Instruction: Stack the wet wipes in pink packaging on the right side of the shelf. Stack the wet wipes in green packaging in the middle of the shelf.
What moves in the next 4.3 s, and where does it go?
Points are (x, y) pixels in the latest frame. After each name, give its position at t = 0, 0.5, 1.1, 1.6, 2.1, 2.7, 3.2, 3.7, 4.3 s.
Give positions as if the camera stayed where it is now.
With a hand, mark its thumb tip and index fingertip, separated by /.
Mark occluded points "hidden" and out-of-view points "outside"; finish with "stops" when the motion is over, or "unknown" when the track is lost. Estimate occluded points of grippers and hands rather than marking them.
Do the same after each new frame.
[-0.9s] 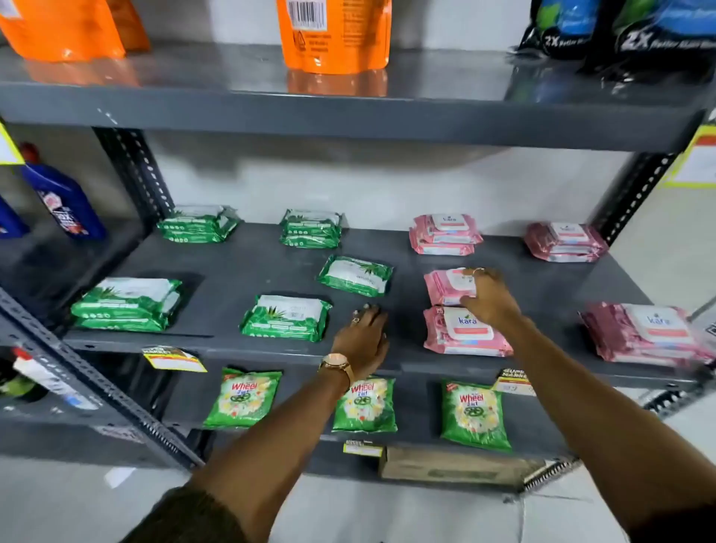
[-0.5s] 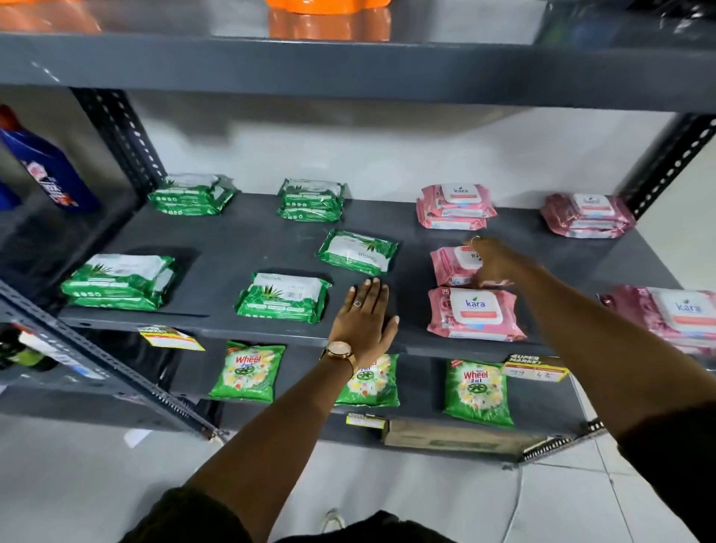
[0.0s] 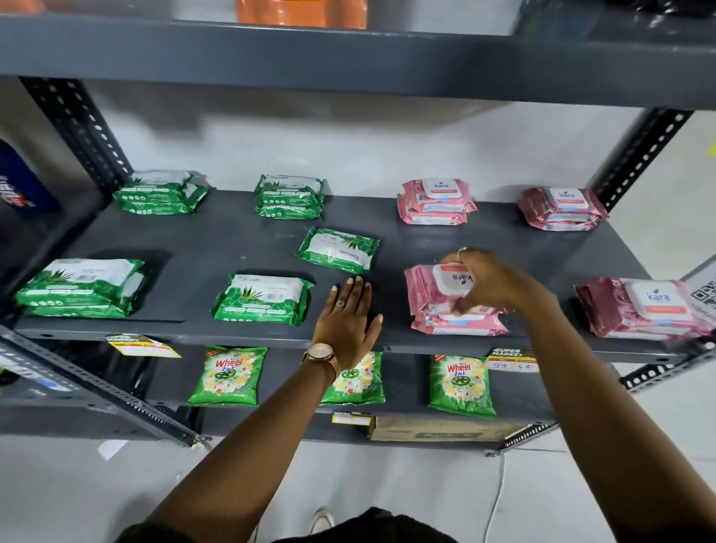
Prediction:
pink Kara wet wipes pack: (447, 289) (451, 289) (462, 295) (456, 292) (454, 290) (470, 291) stops
green wet wipes pack: (339, 250) (339, 250) (339, 250) (339, 250) (339, 250) (329, 248) (274, 251) (252, 285) (252, 285)
left hand: (378, 314)/(365, 284) (375, 315)/(365, 284) (374, 315)/(365, 285) (374, 316)/(365, 287) (375, 314)/(365, 284) (197, 288)/(203, 274) (203, 288)/(204, 261) stops
right hand: (456, 317)/(445, 269) (444, 302)/(457, 259) (493, 288)/(434, 255) (452, 317)/(450, 267) (444, 310)/(445, 253) (326, 270)/(345, 238) (280, 279)/(287, 237) (250, 302)/(265, 256) (283, 263)/(224, 256)

